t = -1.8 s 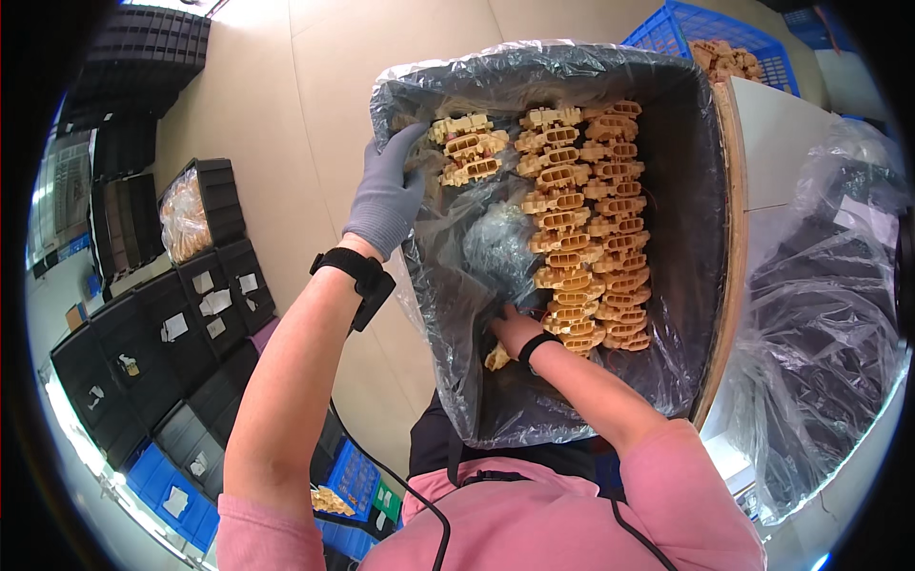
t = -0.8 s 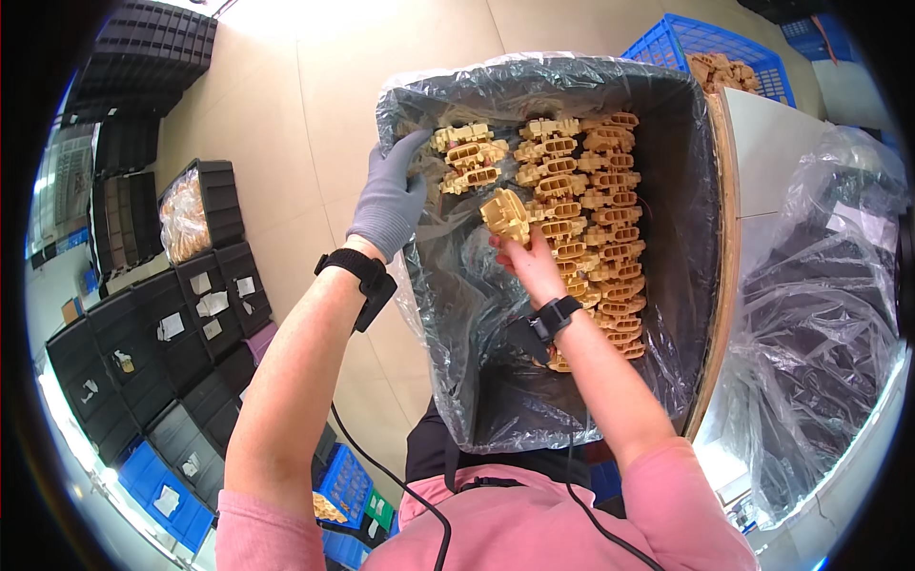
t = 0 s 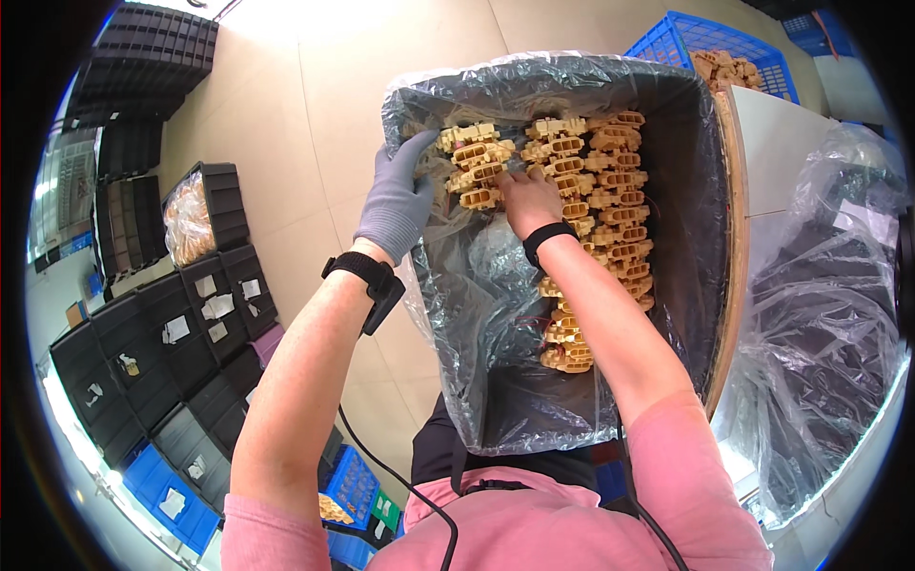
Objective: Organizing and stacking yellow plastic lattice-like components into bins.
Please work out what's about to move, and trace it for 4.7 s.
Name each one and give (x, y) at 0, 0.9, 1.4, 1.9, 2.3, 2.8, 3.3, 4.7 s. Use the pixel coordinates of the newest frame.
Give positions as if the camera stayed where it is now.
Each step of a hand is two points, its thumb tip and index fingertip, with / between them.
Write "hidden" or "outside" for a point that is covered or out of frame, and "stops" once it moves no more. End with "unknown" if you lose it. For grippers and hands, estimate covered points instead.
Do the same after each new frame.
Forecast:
yellow plastic lattice component: hidden hidden hidden (858, 311) (818, 505) (779, 497) (797, 508) (771, 490)
yellow plastic lattice component: hidden hidden hidden hidden hidden (851, 409) (846, 489) (797, 551)
left hand: (423, 177)/(428, 132) (419, 178)/(431, 133) (423, 203)/(405, 149) (666, 531)/(693, 427) (806, 519)/(827, 460) (787, 493)/(799, 464) (820, 482)/(821, 489) (767, 504)/(798, 454)
right hand: (511, 194)/(504, 180) (515, 178)/(518, 173) (596, 494)/(598, 460) (842, 343)/(860, 310) unknown

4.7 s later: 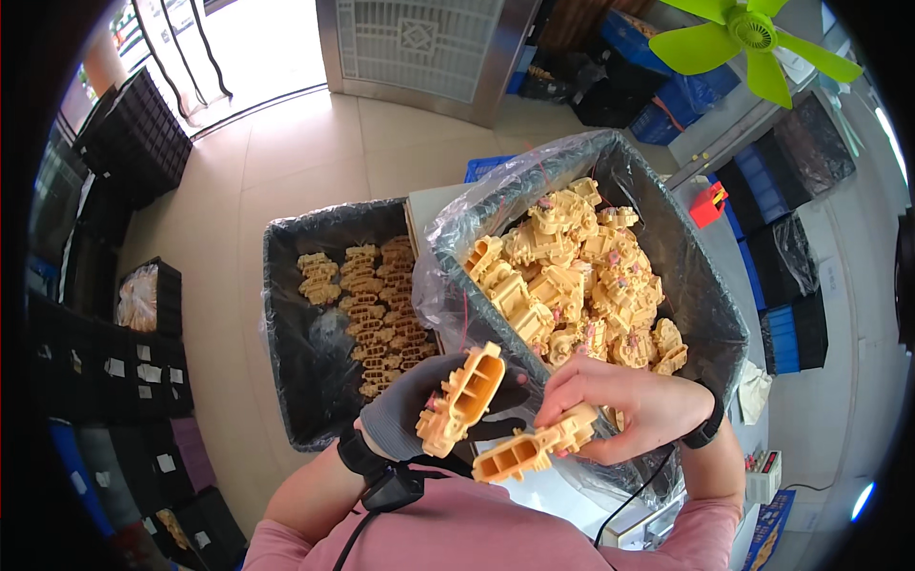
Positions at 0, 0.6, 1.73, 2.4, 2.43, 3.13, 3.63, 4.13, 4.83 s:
yellow plastic lattice component: (462, 398) (459, 403) (378, 392) (379, 385) (381, 385) (308, 377) (274, 393) (251, 389) (258, 394)
yellow plastic lattice component: (533, 445) (510, 398) (409, 358) (408, 352) (410, 352) (340, 353) (296, 366) (274, 369) (282, 375)
yellow plastic lattice component: hidden hidden (561, 293) (447, 358) (448, 358) (381, 355) (332, 365) (305, 367) (312, 376)
yellow plastic lattice component: hidden hidden hidden hidden hidden hidden hidden (579, 360) (360, 392)
left hand: (462, 410)/(479, 365) (466, 427)/(483, 373) (369, 356)/(407, 330) (374, 367)/(403, 324) (385, 374)/(402, 326) (301, 338)/(362, 315) (298, 351)/(348, 333) (277, 355)/(314, 340) (249, 353)/(288, 342)
right hand: (580, 450)/(541, 418) (526, 391)/(515, 353) (571, 313)/(601, 279) (467, 400)/(465, 334) (467, 400)/(466, 334) (595, 331)/(590, 303) (582, 360)/(578, 332) (576, 380)/(581, 344) (377, 403)/(390, 368)

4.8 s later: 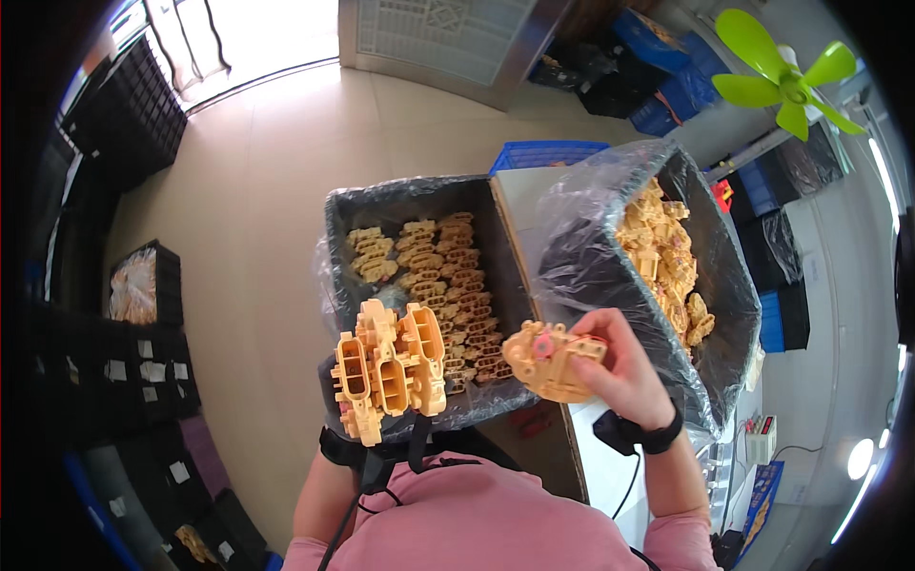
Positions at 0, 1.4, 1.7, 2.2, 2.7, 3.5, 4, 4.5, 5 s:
yellow plastic lattice component: (355, 385) (295, 382) (317, 388) (351, 396) (376, 379) (413, 333) (401, 296) (382, 291) (390, 287)
yellow plastic lattice component: (385, 360) (333, 374) (355, 375) (383, 385) (397, 375) (419, 344) (398, 318) (376, 312) (383, 308)
yellow plastic lattice component: (423, 357) (368, 384) (394, 388) (413, 391) (425, 382) (436, 351) (410, 329) (383, 324) (386, 319)
yellow plastic lattice component: (550, 358) (398, 365) (443, 385) (444, 379) (455, 373) (454, 350) (422, 337) (391, 332) (391, 329)
left hand: (346, 339)/(383, 324) (322, 337)/(366, 330) (334, 343)/(382, 336) (362, 366)/(389, 368) (365, 355)/(392, 352) (389, 325)/(398, 328) (387, 298)/(388, 295) (355, 292)/(359, 293) (376, 304)/(365, 294)
right hand: (577, 364)/(579, 332) (416, 427)/(386, 423) (403, 442)/(378, 366) (467, 357)/(441, 361) (463, 365)/(447, 357) (461, 351)/(445, 345) (418, 342)/(408, 333) (388, 330)/(383, 326) (382, 329)/(386, 335)

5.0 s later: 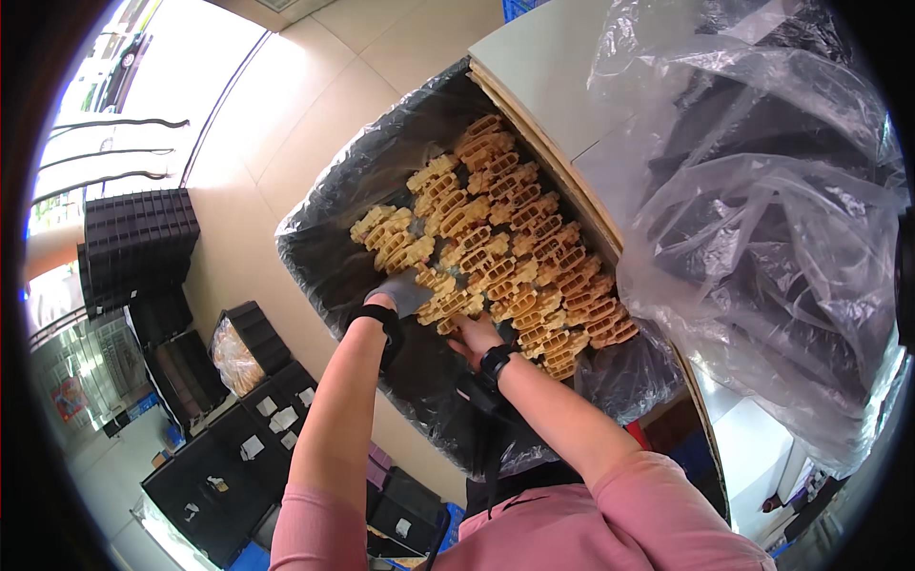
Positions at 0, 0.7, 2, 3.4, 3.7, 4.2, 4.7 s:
yellow plastic lattice component: (427, 283) (423, 280) hidden (451, 470) (451, 470) (451, 470) hidden
yellow plastic lattice component: (440, 293) (435, 293) (445, 282) (462, 448) (462, 448) (462, 448) hidden
yellow plastic lattice component: (450, 304) (444, 306) (449, 305) (479, 458) (479, 458) (479, 458) hidden
yellow plastic lattice component: (462, 313) (455, 315) (461, 315) (497, 461) (497, 461) (497, 461) hidden
yellow plastic lattice component: hidden hidden hidden hidden (799, 507) (784, 497) (811, 535)
left hand: (431, 291)/(417, 276) (402, 292)/(401, 276) (429, 291)/(430, 270) unknown
right hand: (453, 315)/(463, 312) (447, 324)/(444, 326) (446, 312)/(459, 325) unknown

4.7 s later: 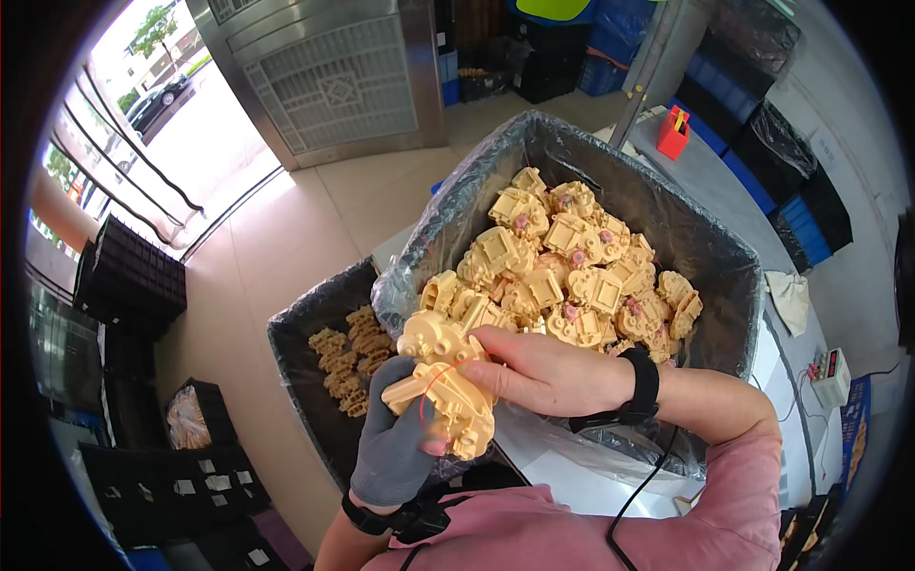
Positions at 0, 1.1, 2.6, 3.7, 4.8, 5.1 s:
yellow plastic lattice component: (448, 408) (333, 470) (333, 457) (313, 455) (286, 479) (303, 484)
yellow plastic lattice component: (437, 341) (350, 438) (354, 424) (330, 427) (304, 471) (321, 475)
yellow plastic lattice component: hidden (569, 240) (410, 408) (387, 434) (322, 509) (339, 513)
yellow plastic lattice component: hidden hidden (499, 253) (528, 315) (319, 495) (348, 498)
left hand: (425, 403)/(410, 357) (297, 435)/(334, 403) (404, 440)/(377, 409) (384, 464)/(338, 417) (274, 444)/(311, 449) (291, 452)/(325, 455)
right hand: (470, 371)/(482, 367) (579, 254)/(571, 221) (523, 268)/(533, 236) (560, 326)/(555, 279) (319, 485)/(319, 460) (343, 478)/(340, 479)

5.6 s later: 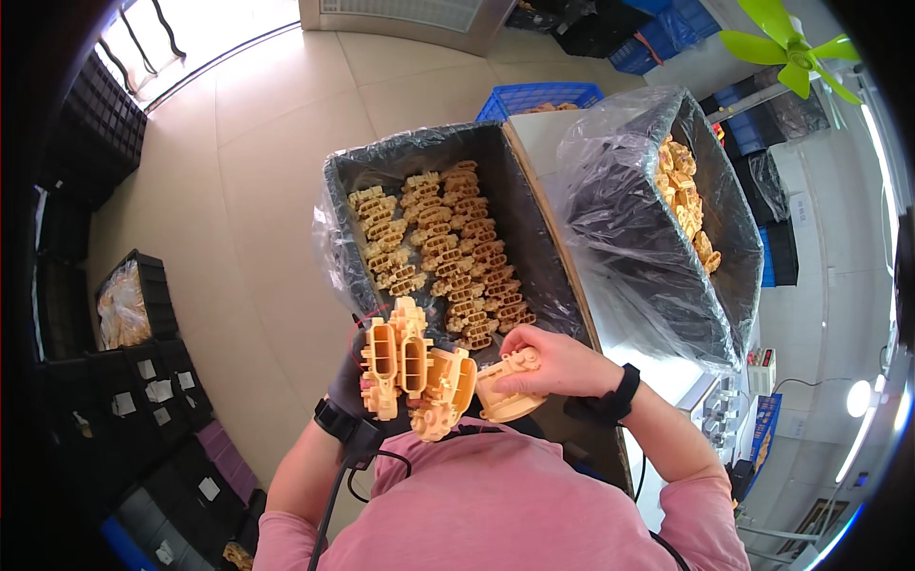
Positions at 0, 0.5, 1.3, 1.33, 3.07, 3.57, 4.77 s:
yellow plastic lattice component: (380, 367) (424, 370) (420, 326) (418, 323) (413, 288) (473, 288) hidden
yellow plastic lattice component: (410, 348) (448, 346) (442, 328) (440, 325) (423, 304) (477, 299) hidden
yellow plastic lattice component: (443, 393) (474, 379) (446, 368) (443, 365) (424, 319) (481, 308) hidden
yellow plastic lattice component: (509, 385) (496, 362) (466, 352) (464, 349) (437, 326) (488, 315) hidden
left hand: (367, 322)/(409, 317) (419, 335)/(444, 341) (435, 301)/(432, 305) (436, 296)/(432, 299) (437, 285)/(428, 264) (434, 302)/(425, 276) (678, 286)/(644, 223)
right hand: (501, 385)/(508, 349) (502, 337)/(484, 343) (462, 350)/(462, 337) (458, 345)/(460, 333) (421, 333)/(443, 325) (728, 243)/(716, 220) (659, 263)/(656, 218)

